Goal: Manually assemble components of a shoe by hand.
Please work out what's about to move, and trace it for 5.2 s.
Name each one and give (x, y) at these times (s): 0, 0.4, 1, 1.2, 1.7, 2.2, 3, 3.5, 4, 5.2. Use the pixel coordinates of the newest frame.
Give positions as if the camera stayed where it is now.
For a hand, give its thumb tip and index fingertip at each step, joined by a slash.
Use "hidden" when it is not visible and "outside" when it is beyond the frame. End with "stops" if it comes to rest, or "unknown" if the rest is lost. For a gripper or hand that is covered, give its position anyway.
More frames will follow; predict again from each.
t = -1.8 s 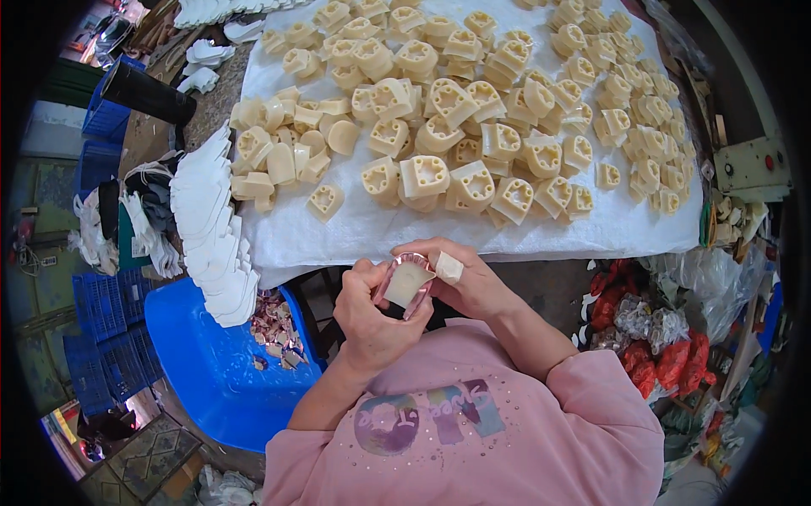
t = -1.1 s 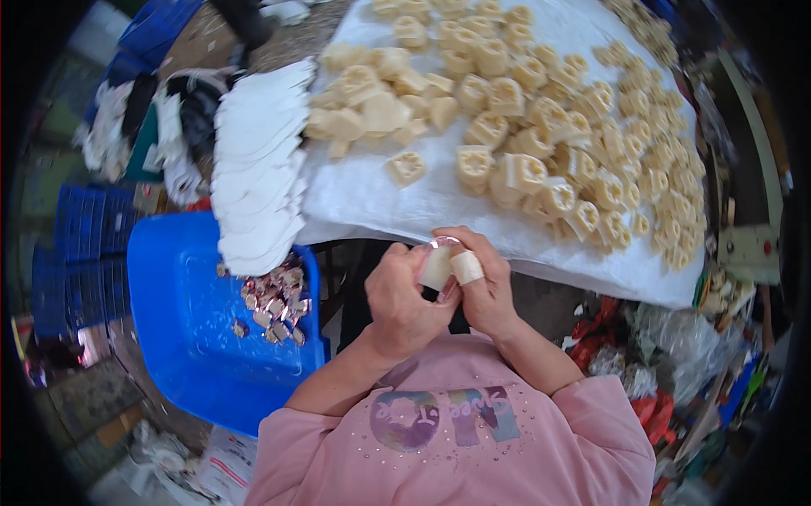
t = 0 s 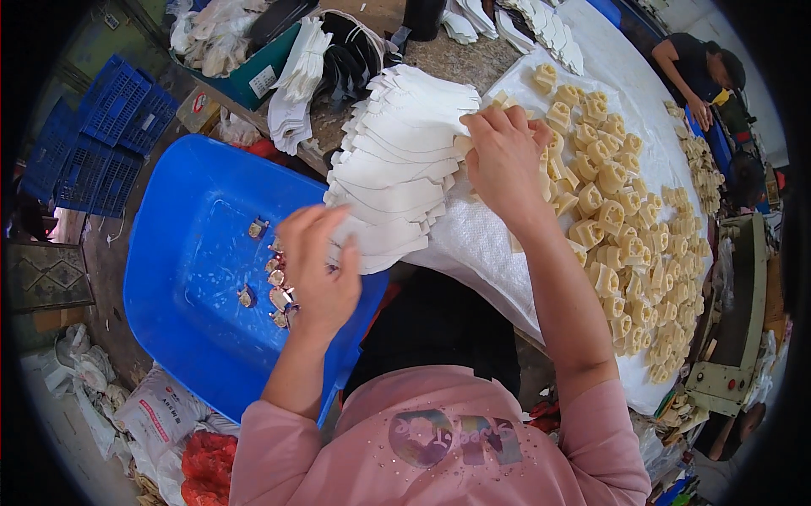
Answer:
beige plastic shoe heel: (514, 240) (514, 240) (514, 240) (514, 246) (507, 262) (524, 307) (532, 309) (513, 293) (517, 305) (520, 326)
white-backed metallic pink cover strip: hidden hidden (456, 252) (449, 256) (440, 258) (470, 269) (496, 288) (498, 293) (505, 304) (536, 309)
left hand: (349, 240)/(342, 209) (441, 206)/(453, 174) (446, 244)/(465, 223) (438, 244)/(460, 235) (426, 252)/(448, 238) (475, 279)/(497, 262) (498, 302)/(507, 280) (493, 296)/(499, 286) (497, 307)/(505, 286) (506, 334)/(515, 334)
right hand: (478, 146)/(468, 129) (462, 153)/(453, 133) (509, 269)/(508, 256) (527, 258)/(517, 230) (517, 276)/(520, 251) (522, 306)/(545, 290) (533, 299)/(561, 301) (524, 318)/(526, 307) (515, 314)/(524, 304) (555, 314)/(539, 300)

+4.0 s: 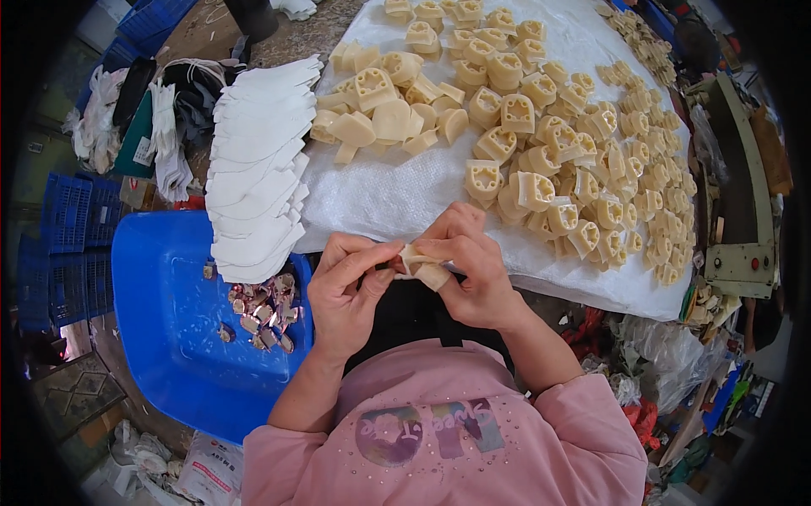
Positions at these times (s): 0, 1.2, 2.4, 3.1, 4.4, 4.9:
beige plastic shoe heel: (416, 258) (423, 282) (433, 281) (433, 271) (434, 295) (421, 272)
white-backed metallic pink cover strip: (399, 262) (437, 256) (445, 285) (415, 260) (429, 314) (413, 257)
left hand: (393, 268)/(392, 242) (410, 295)/(408, 296) (424, 285)/(418, 285) (424, 266)/(416, 258) (412, 285)/(426, 228) (400, 259)/(394, 211)
right hand: (423, 268)/(416, 255) (469, 254)/(446, 243) (421, 258)/(411, 230) (429, 255)/(438, 249) (417, 262)/(409, 267) (426, 278)/(400, 238)

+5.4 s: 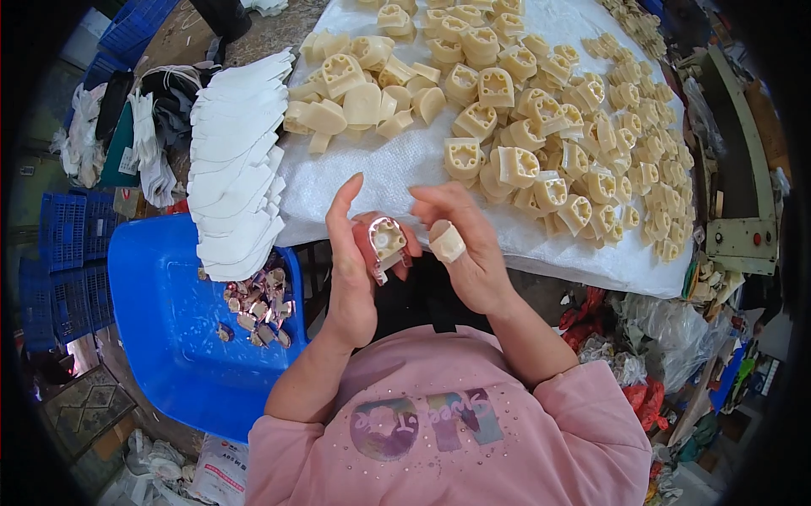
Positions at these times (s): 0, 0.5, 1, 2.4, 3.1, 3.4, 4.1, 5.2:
beige plastic shoe heel: (387, 240) (396, 246) (402, 253) (265, 298) hidden hidden hidden hidden
white-backed metallic pink cover strip: (378, 253) (380, 231) (397, 232) (276, 291) hidden hidden hidden hidden
left hand: (344, 259)/(362, 179) (396, 268)/(384, 217) (413, 262)/(391, 227) (282, 304)/(250, 287) (239, 193)/(226, 169) (242, 196)/(231, 169) (244, 193)/(230, 172) (253, 183)/(246, 136)
right hand: (423, 236)/(417, 189) (419, 214)/(404, 225) (416, 222)/(406, 230) (337, 192)/(319, 160) (260, 123)/(251, 124) (256, 140)/(250, 130) (248, 138)/(230, 131) (271, 86)/(263, 71)

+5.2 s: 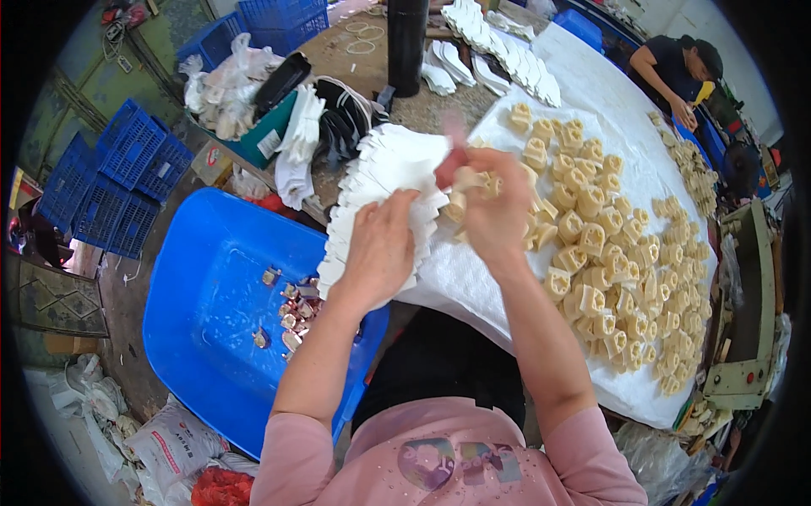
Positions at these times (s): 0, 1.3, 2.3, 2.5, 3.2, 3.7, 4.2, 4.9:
white-backed metallic pink cover strip: (451, 158) (439, 284) (462, 304) (464, 307) (477, 309) (477, 315) (485, 319) (479, 321)
left hand: (400, 234)/(412, 194) (432, 290)/(444, 268) (472, 312)/(492, 302) (476, 314)/(497, 300) (479, 317)/(488, 298) (474, 317)/(478, 306) (478, 324)/(482, 308) (474, 333)/(483, 332)
right hand: (464, 174)/(467, 160) (495, 309)/(494, 295) (499, 324)/(517, 316) (502, 325)/(525, 324) (504, 321)/(519, 317) (500, 337)/(504, 337) (498, 330)/(500, 324) (488, 345)/(497, 334)

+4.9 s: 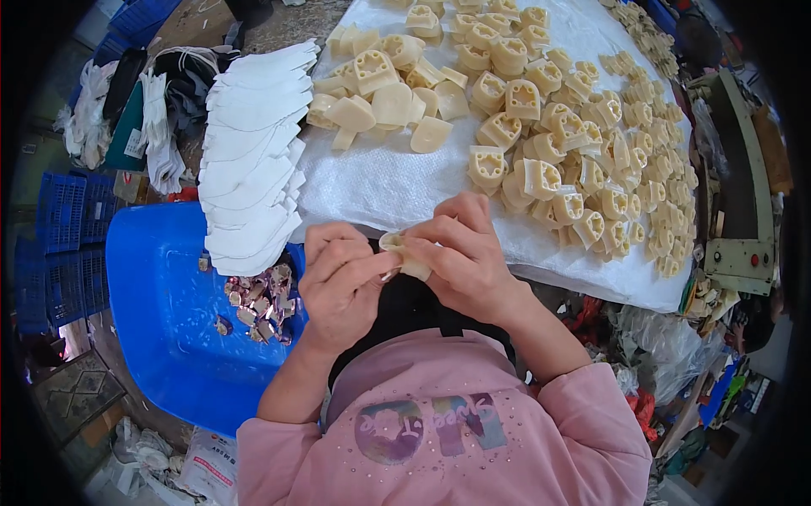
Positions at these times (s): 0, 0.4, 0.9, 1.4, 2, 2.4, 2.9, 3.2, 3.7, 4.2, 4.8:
beige plastic shoe heel: (398, 248) (402, 249) (420, 239) (427, 262) (423, 240) (427, 243) (434, 239) (418, 252) (433, 271) (416, 248) (395, 233)
white-backed metallic pink cover strip: (388, 243) (431, 223) (429, 233) (441, 273) (397, 230) (408, 230) (415, 238) (403, 245) (433, 292) (412, 232) (378, 237)
left hand: (389, 259)/(392, 258) (398, 264)/(394, 264) (416, 255)/(419, 252) (417, 265)/(400, 269) (409, 233)/(399, 223) (420, 236)/(412, 231) (426, 263)/(428, 261) (407, 246)/(414, 197) (409, 262)/(415, 200) (391, 231)/(389, 193) (321, 228)/(378, 168)
right hand: (414, 268)/(414, 254) (436, 241)/(426, 226) (449, 238)/(420, 229) (430, 252)/(417, 234) (435, 225)/(423, 208) (431, 232)/(432, 218) (436, 251)/(426, 198) (414, 275)/(409, 225) (413, 245)/(408, 249) (420, 249)/(394, 215) (435, 221)/(425, 183)

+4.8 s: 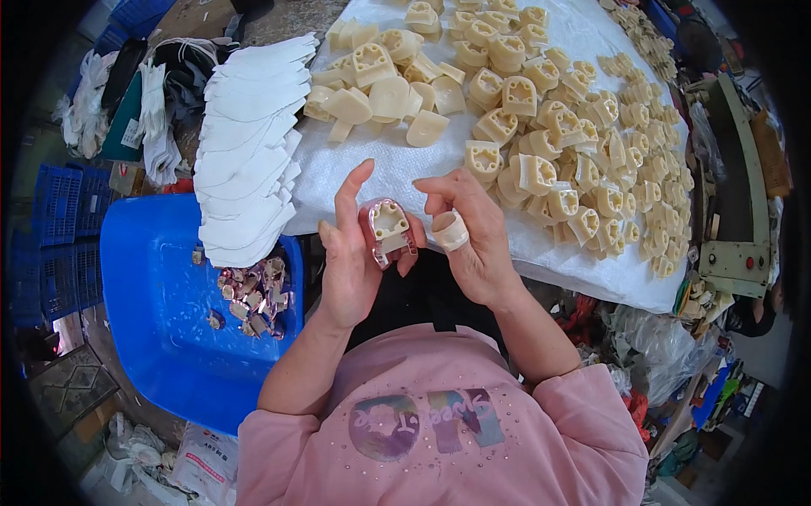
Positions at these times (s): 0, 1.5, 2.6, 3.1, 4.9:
beige plastic shoe heel: (389, 228) (393, 232) (406, 243) (415, 249) hidden
white-backed metallic pink cover strip: (371, 231) (375, 238) (396, 263) (414, 226) hidden
left hand: (314, 220)/(372, 163) (323, 213)/(370, 163) (407, 256)/(406, 199) (425, 253)/(410, 214) (252, 218)/(235, 188)
right hand: (429, 217)/(419, 178) (422, 220)/(401, 205) (417, 203)/(415, 220) (435, 236)/(419, 225) (320, 99)/(307, 98)

